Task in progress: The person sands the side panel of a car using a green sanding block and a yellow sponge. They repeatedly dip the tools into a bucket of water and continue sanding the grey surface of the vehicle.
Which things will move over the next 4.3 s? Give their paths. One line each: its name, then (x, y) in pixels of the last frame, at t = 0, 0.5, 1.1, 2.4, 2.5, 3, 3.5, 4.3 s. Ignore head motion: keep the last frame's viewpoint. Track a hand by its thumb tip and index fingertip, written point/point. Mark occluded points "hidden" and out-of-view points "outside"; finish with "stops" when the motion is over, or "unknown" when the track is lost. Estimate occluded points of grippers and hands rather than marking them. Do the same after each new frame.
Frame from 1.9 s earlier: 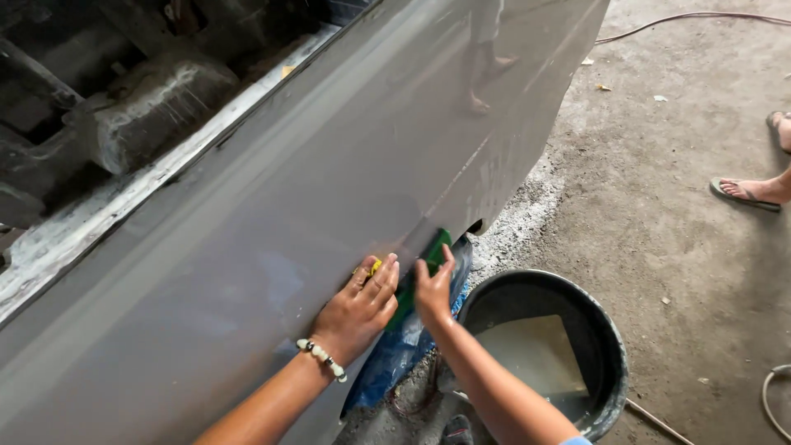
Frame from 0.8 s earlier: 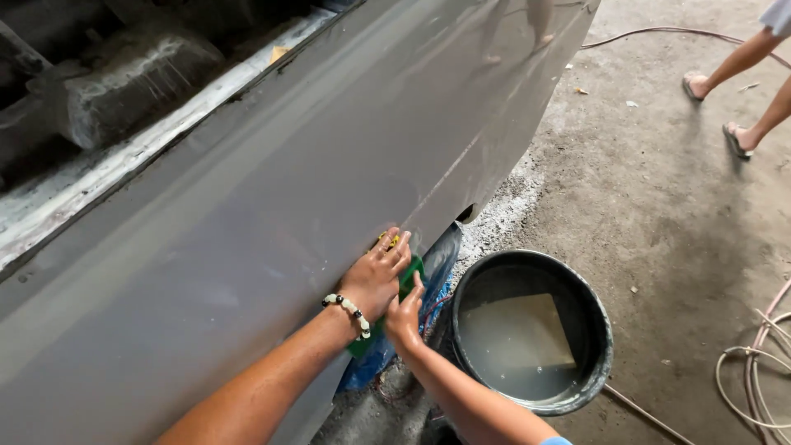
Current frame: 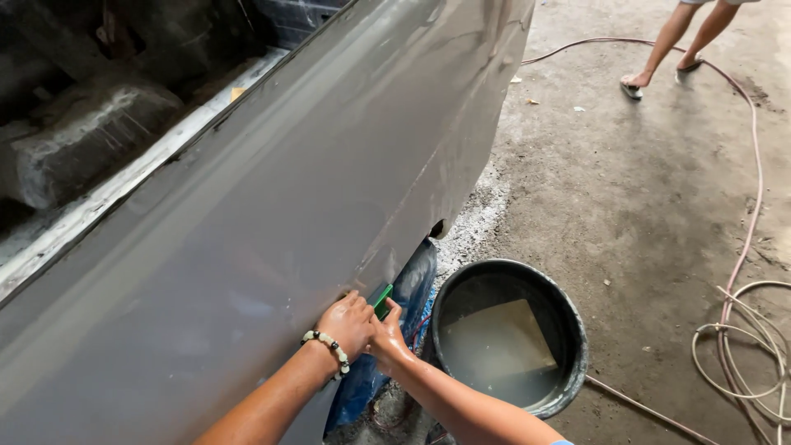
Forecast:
green sanding block: (381, 307) (445, 334) (507, 360) (489, 381) (485, 380) (485, 389) (495, 397) (483, 374)
yellow sponge cloth: (417, 305) (450, 307) (485, 334) (469, 353) (469, 354) (472, 375) (490, 373) (457, 357)
left hand: (362, 348)/(361, 326) (456, 324)/(459, 307) (492, 341)/(481, 322) (489, 359)/(471, 349) (486, 363)/(469, 350) (468, 389)/(466, 366) (502, 384)/(496, 383) (458, 328)/(476, 343)
right hand: (358, 318)/(380, 298) (453, 305)/(456, 297) (506, 330)/(519, 322) (500, 354)/(500, 348) (497, 358)/(499, 351) (497, 364)/(497, 359) (504, 368)/(497, 369) (496, 342)/(476, 340)

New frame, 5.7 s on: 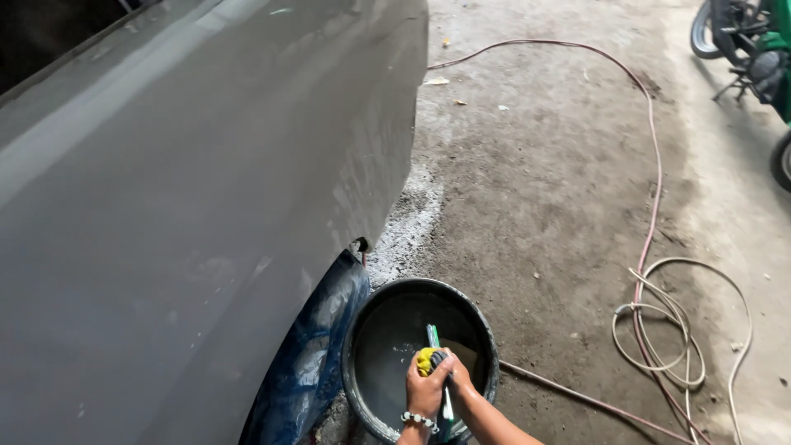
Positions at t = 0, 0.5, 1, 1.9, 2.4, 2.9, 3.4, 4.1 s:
green sanding block: (442, 381) (436, 398) (419, 338) (412, 408) (433, 409) (434, 390) (405, 401) (364, 399)
yellow sponge cloth: (429, 361) (416, 341) (437, 358) (388, 372) (400, 373) (411, 350) (429, 332) (322, 347)
left hand: (449, 358)/(443, 352) (435, 341)/(425, 335) (457, 364)/(431, 346) (412, 389)/(390, 362) (418, 382)/(402, 365) (420, 351)/(418, 349) (446, 339)/(440, 337) (323, 372)/(317, 343)
right hand: (445, 348)/(434, 355) (431, 349)/(420, 358) (423, 356)/(430, 345) (414, 377)/(408, 376) (440, 377)/(440, 377) (443, 360)/(439, 361) (424, 346)/(414, 346) (361, 346)/(353, 335)

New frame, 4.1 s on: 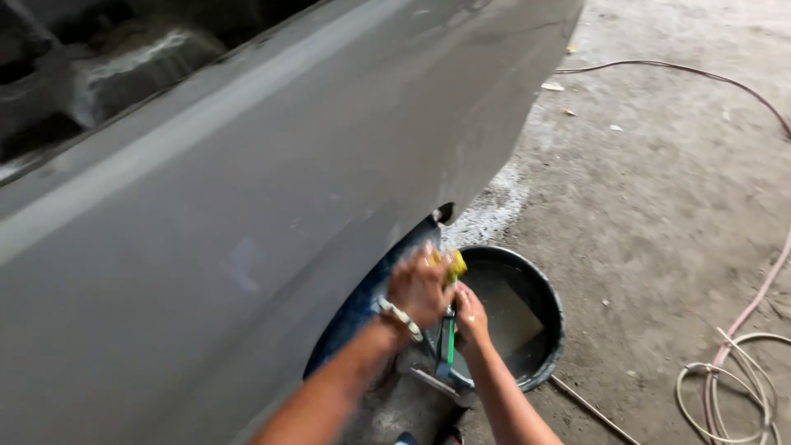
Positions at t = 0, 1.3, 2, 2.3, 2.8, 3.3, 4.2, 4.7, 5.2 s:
green sanding block: (446, 337) (292, 315) (321, 285) (340, 274) (309, 307) (332, 312) (267, 362) (332, 310) (284, 337)
yellow sponge cloth: (451, 265) (303, 247) (311, 234) (305, 240) (310, 247) (314, 299) stops
left hand: (447, 286)/(448, 261) (292, 249)/(301, 219) (295, 247)/(306, 225) (291, 249)/(301, 226) (295, 256)/(300, 232) (300, 319)/(310, 294) stops
right hand: (457, 291)/(449, 281) (305, 277)/(342, 247) (342, 262)/(373, 244) (351, 255)/(378, 240) (328, 279)/(359, 259) (334, 298)/(363, 277) (303, 329)/(345, 288) (329, 306)/(365, 272) (309, 317)/(348, 278)

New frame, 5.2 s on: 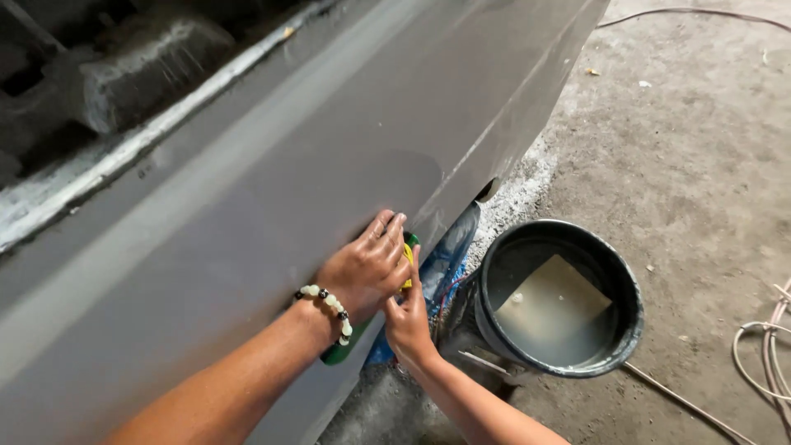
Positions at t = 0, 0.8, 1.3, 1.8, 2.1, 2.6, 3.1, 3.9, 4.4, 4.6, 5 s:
green sanding block: (368, 309) (384, 320) (398, 310) (388, 300) (431, 241) (416, 252) (463, 205) (474, 174) (465, 200) (461, 211) (422, 258)
yellow sponge cloth: (407, 265) (411, 277) (409, 272) (428, 261) (419, 260) (476, 178) (472, 192) hidden hidden hidden hidden
left hand: (396, 284)/(401, 257) (397, 286)/(403, 255) (398, 284)/(400, 262) (417, 269)/(421, 242) (416, 259)/(414, 238) (465, 162)/(466, 145) (464, 181)/(465, 163) (470, 184)/(470, 173) (468, 191)/(464, 183) stops
right hand: (391, 287)/(424, 246) (394, 285)/(427, 247) (400, 282)/(429, 258) (402, 276)/(435, 235) (429, 233)/(454, 211) (437, 205)/(454, 185) (451, 193)/(471, 178) (457, 190)/(473, 172) (438, 210)/(463, 191) (448, 199)/(472, 185) (442, 211)/(459, 198)

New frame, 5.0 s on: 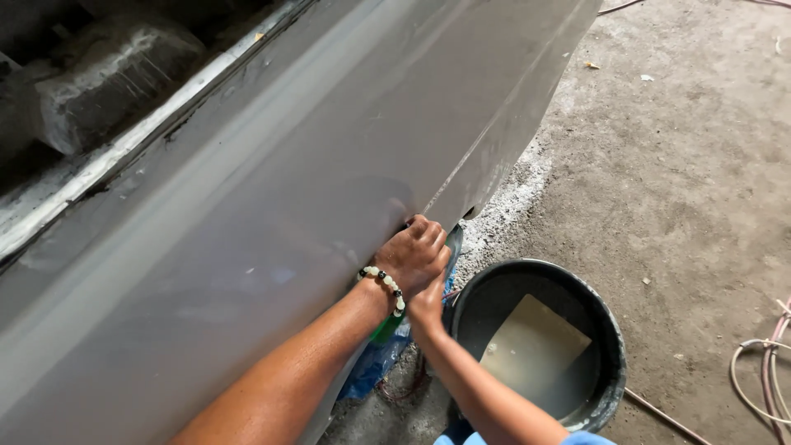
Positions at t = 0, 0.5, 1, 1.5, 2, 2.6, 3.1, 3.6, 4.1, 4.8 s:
green sanding block: (391, 321) (443, 259) (428, 282) (379, 347) (350, 388) (324, 405) (332, 405) (368, 431) (511, 411) (530, 404)
yellow sponge cloth: hidden hidden hidden (364, 347) (320, 408) outside outside outside (481, 392) (519, 351)
left hand: (433, 260)/(433, 245) (428, 269)/(427, 255) (427, 269)/(426, 255) (360, 391)/(361, 369) outside/(326, 425) outside outside outside/(330, 430) (493, 411)/(483, 362) (534, 361)/(529, 351)
right hand: (413, 266)/(434, 248) (433, 243)/(461, 224) (429, 260)/(448, 242) (361, 368)/(389, 338) (335, 399)/(363, 373) (309, 411)/(347, 374) (319, 412)/(356, 379) (367, 405)/(398, 366) (507, 378)/(524, 359) (547, 365)/(536, 368)

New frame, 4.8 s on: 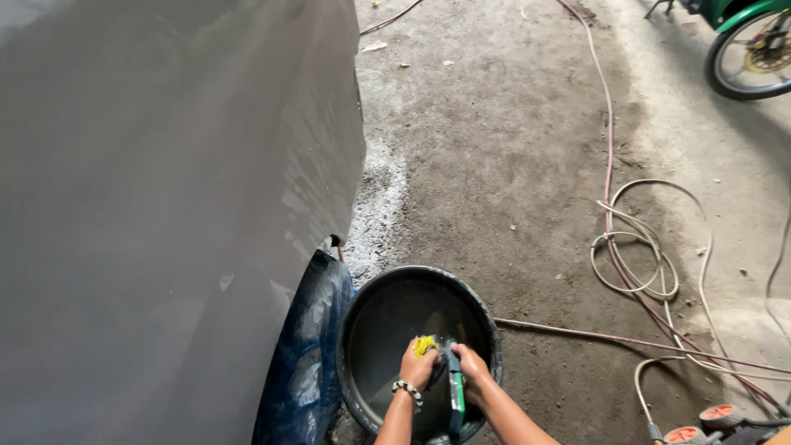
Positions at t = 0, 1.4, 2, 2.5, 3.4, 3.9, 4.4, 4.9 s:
green sanding block: (455, 387) outside outside outside outside outside outside outside
yellow sponge cloth: (425, 347) hidden hidden hidden outside outside outside outside
right hand: (454, 345)/(448, 352) outside outside outside outside outside outside outside

